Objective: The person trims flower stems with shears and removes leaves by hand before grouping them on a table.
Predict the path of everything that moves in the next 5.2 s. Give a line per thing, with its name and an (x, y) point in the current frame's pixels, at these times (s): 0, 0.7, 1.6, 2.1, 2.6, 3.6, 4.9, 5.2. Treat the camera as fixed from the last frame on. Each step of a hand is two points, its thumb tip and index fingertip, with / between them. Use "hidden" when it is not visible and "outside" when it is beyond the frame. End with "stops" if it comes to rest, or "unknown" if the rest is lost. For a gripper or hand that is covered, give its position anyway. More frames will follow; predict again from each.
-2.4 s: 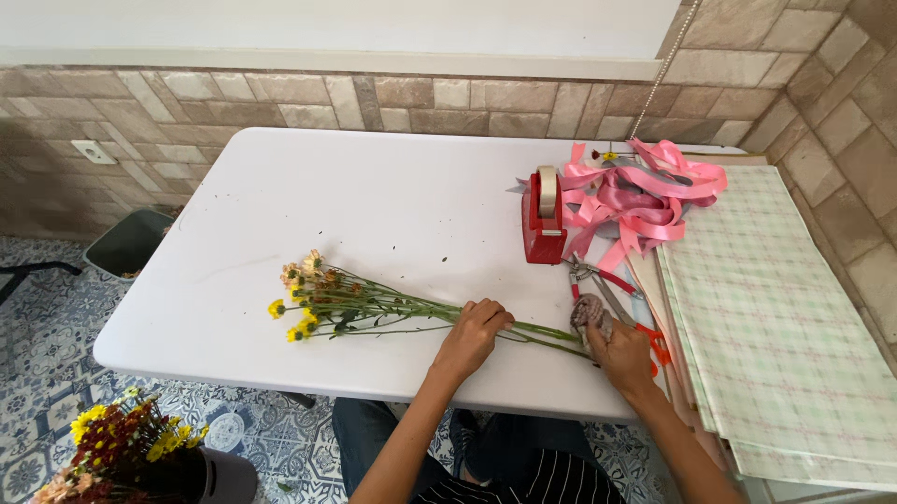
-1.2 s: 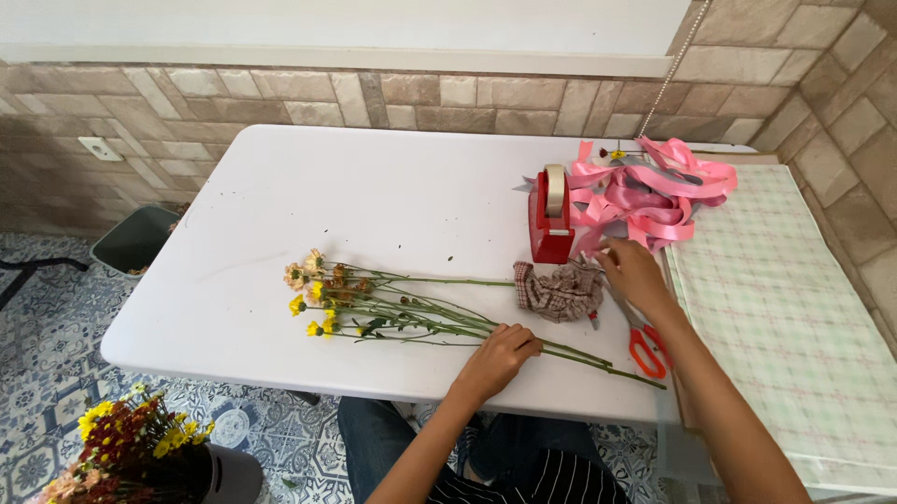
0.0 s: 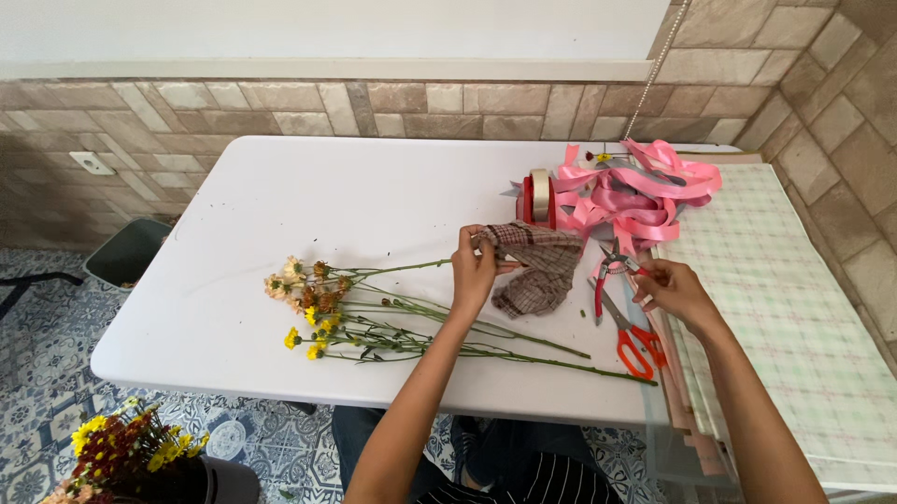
red-handled pruning shears: (614, 272) (584, 277) (509, 275) (500, 286) (478, 282) (478, 278) (460, 278) (438, 279)
brown plaid cloth: (535, 263) (558, 300) (552, 292) (576, 292) (550, 287) (471, 238) stops
left hand: (486, 245)/(491, 236) (584, 289)/(568, 268) (489, 253)/(512, 249) (481, 261)/(499, 263) (456, 262)/(481, 258) (449, 259)/(476, 250) (429, 268)/(453, 257) (409, 270)/(433, 257)
right hand: (636, 280)/(634, 269) (590, 291)/(587, 275) (553, 310)/(569, 273) (614, 285)/(612, 261) (553, 290)/(558, 276) (495, 313)/(491, 312) (500, 225)/(496, 214) (440, 231)/(434, 221)

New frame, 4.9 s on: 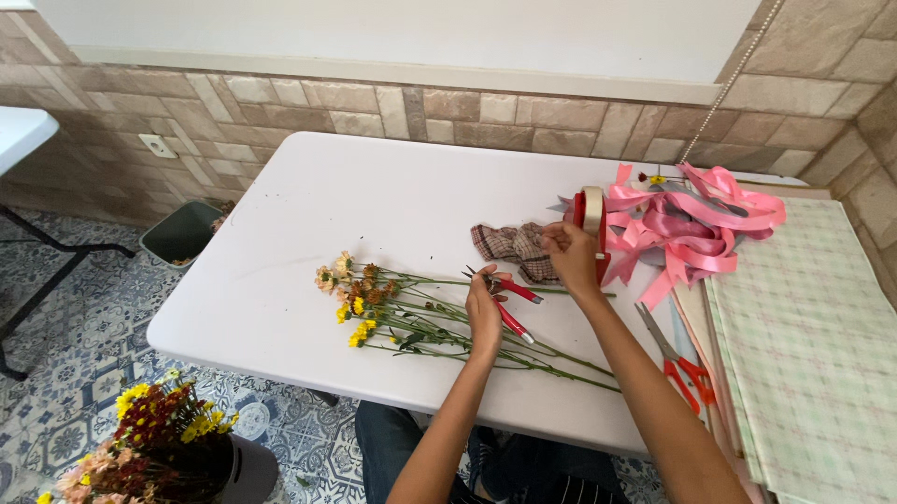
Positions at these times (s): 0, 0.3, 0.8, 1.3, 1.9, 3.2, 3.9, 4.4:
red-handled pruning shears: (502, 290) (480, 288) (466, 301) (493, 304) (517, 354) (499, 341) (507, 366) (508, 373)
left hand: (472, 277)/(496, 267) (453, 276)/(476, 266) (433, 286)/(458, 274) (470, 287)/(487, 282) (442, 341)/(437, 325) (439, 313)/(442, 312) (472, 356)/(456, 353) (463, 345)/(462, 346)
right hand: (546, 240)/(544, 229) (483, 240)/(478, 230) (511, 207)/(505, 198) (493, 357)/(500, 282) (525, 388)/(528, 344) (503, 369)/(510, 333) (509, 391)/(524, 355) (506, 386)/(513, 379)

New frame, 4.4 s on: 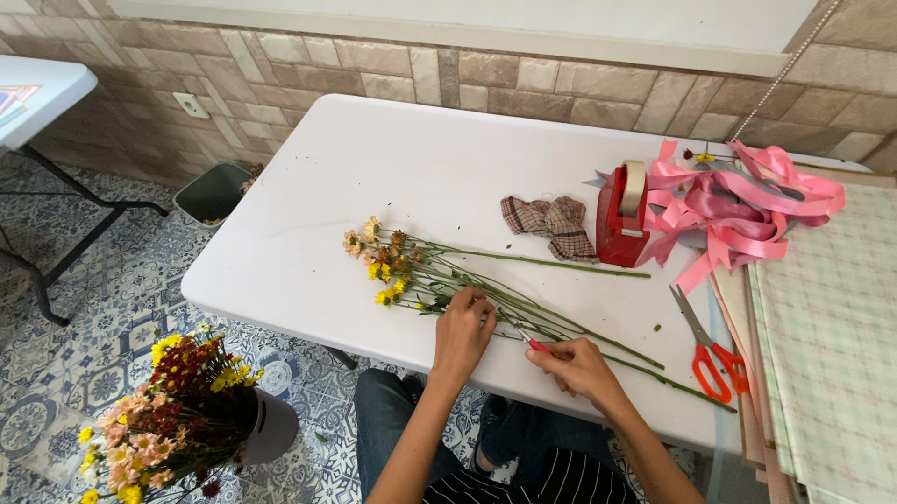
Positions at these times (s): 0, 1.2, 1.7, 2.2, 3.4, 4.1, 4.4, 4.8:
red-handled pruning shears: (534, 343) (559, 336) (577, 328) (614, 318) (610, 315) (622, 318) (631, 320) (635, 332)
yellow flower stem: (498, 318) (493, 320) (496, 317) (498, 286) (499, 298) stops
thin sprig with buds: hidden hidden hidden hidden hidden (522, 263) (545, 256) (558, 264)
left hand: (491, 312)/(489, 313) (485, 293)/(487, 294) (531, 321)/(531, 305) (537, 298)/(536, 299) (555, 291)/(551, 289) (572, 303)/(566, 266) (576, 300)/(573, 270) (573, 300)/(577, 279)
right hand: (532, 355)/(539, 350) (541, 351)/(558, 334) (573, 347)/(579, 336) (617, 334)/(605, 342) (610, 325)/(600, 339) (610, 347)/(646, 317) (629, 348)/(658, 311) (636, 363)/(650, 321)

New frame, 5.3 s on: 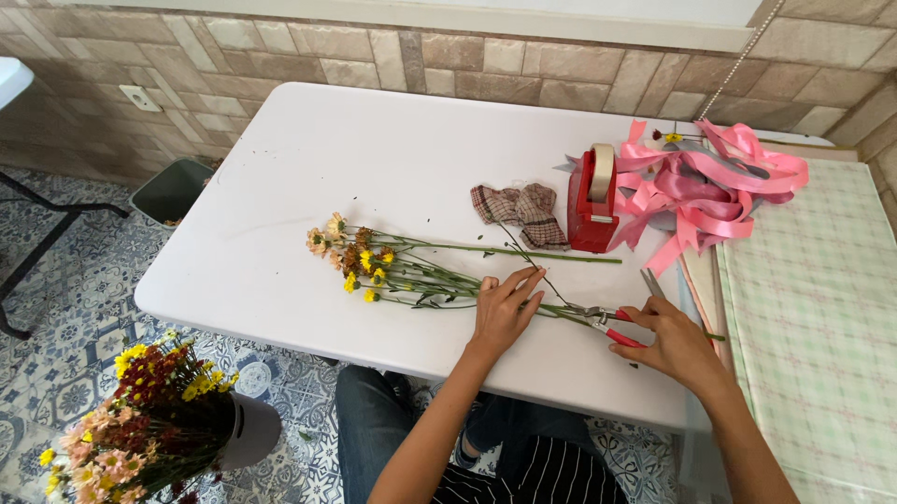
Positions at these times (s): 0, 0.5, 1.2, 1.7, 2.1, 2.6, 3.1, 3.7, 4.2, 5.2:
red-handled pruning shears: (608, 321) (619, 322) (606, 310) (568, 308) (556, 303) (547, 296) (550, 304) (568, 286) (569, 286) (530, 315)
thin sprig with buds: (526, 255) (530, 261) (490, 208) (445, 189) (438, 206) stops
left hand: (542, 289)/(548, 270) (541, 289)/(540, 271) (495, 234)/(496, 223) (440, 218)/(445, 210) (441, 204)/(433, 196) (483, 319)/(473, 337) (453, 315)/(452, 303) (495, 288)/(484, 281) (468, 282)/(468, 278) (481, 286)/(478, 287)
right hand: (615, 350)/(623, 312) (623, 344)/(626, 317) (610, 341)/(622, 306) (571, 336)/(579, 299) (558, 331)/(568, 295) (561, 328)/(564, 287) (564, 324)/(560, 293) (577, 312)/(576, 278) (576, 312)/(575, 280) (518, 324)/(529, 332)

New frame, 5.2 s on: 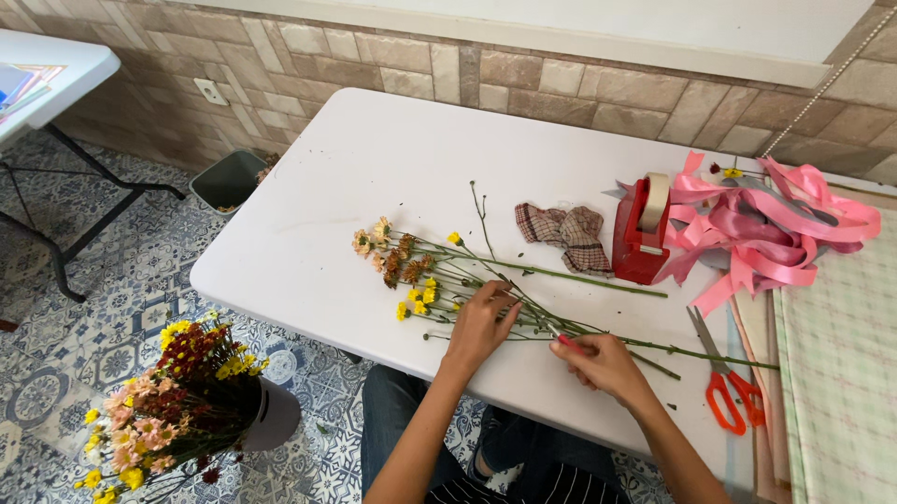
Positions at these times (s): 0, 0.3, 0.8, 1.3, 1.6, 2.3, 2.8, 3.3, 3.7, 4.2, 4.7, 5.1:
red-handled pruning shears: (565, 340) (561, 329) (561, 329) (559, 327) (559, 325) (560, 331) (537, 324) (532, 317) (558, 308) (560, 314) (555, 321) (558, 331)
left hand: (518, 305)/(515, 305) (514, 306)/(512, 309) (513, 307)/(511, 311) (511, 307)/(510, 311) (504, 306)/(497, 310) (501, 281)/(496, 286) (495, 287)/(493, 288) (495, 286)/(493, 287) (490, 279)/(492, 267) (503, 306)/(496, 302) (510, 309)/(500, 313) (517, 306)/(506, 312)
right hand: (552, 349)/(562, 357) (552, 332)/(561, 348) (549, 333)/(564, 337) (547, 333)/(564, 334) (546, 334)/(564, 332) (549, 344)/(564, 334) (533, 341)/(555, 309) (530, 335)/(546, 309) (551, 328)/(574, 309) (554, 337)/(575, 315) (553, 345)/(572, 321) (553, 354)/(571, 324)

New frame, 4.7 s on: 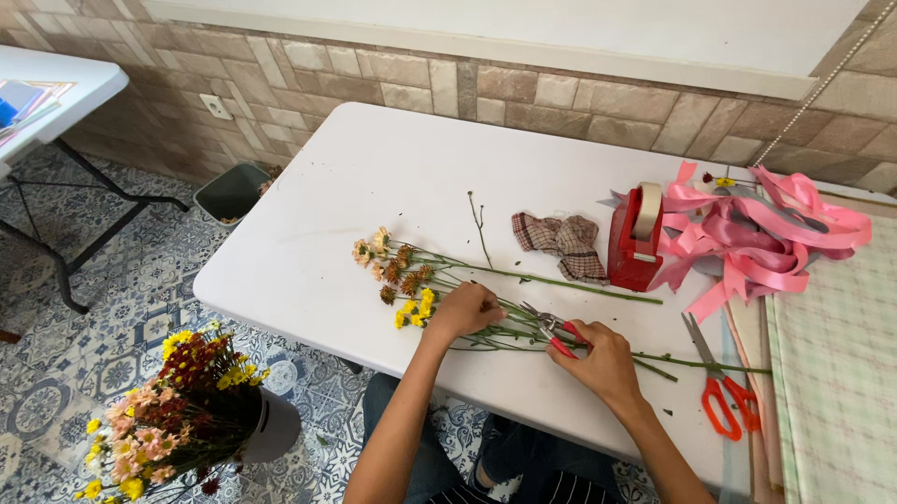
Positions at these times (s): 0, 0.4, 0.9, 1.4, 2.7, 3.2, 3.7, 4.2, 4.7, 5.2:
red-handled pruning shears: (552, 326) (555, 337) (545, 330) (549, 326) (576, 329) (583, 306) (583, 309) (572, 322) (557, 324) (556, 323)
yellow flower stem: (514, 330) (515, 332) (514, 329) (513, 328) (514, 324) (519, 306) stops
left hand: (507, 315)/(497, 320) (514, 312)/(504, 318) (513, 299)/(507, 301) (512, 301)/(508, 302) (479, 302)/(476, 304) (492, 284)/(483, 281) (489, 301)/(482, 293) (495, 292)/(492, 288) (491, 303)/(490, 293) (491, 305)/(495, 301)
right hand: (550, 350)/(568, 326) (551, 359)/(567, 330) (542, 352)/(556, 327) (544, 344)/(559, 322) (568, 352)/(585, 325) (569, 322)/(591, 307) (567, 321)/(590, 307) (554, 335)/(575, 316) (547, 343)/(568, 313) (549, 344)/(567, 314)

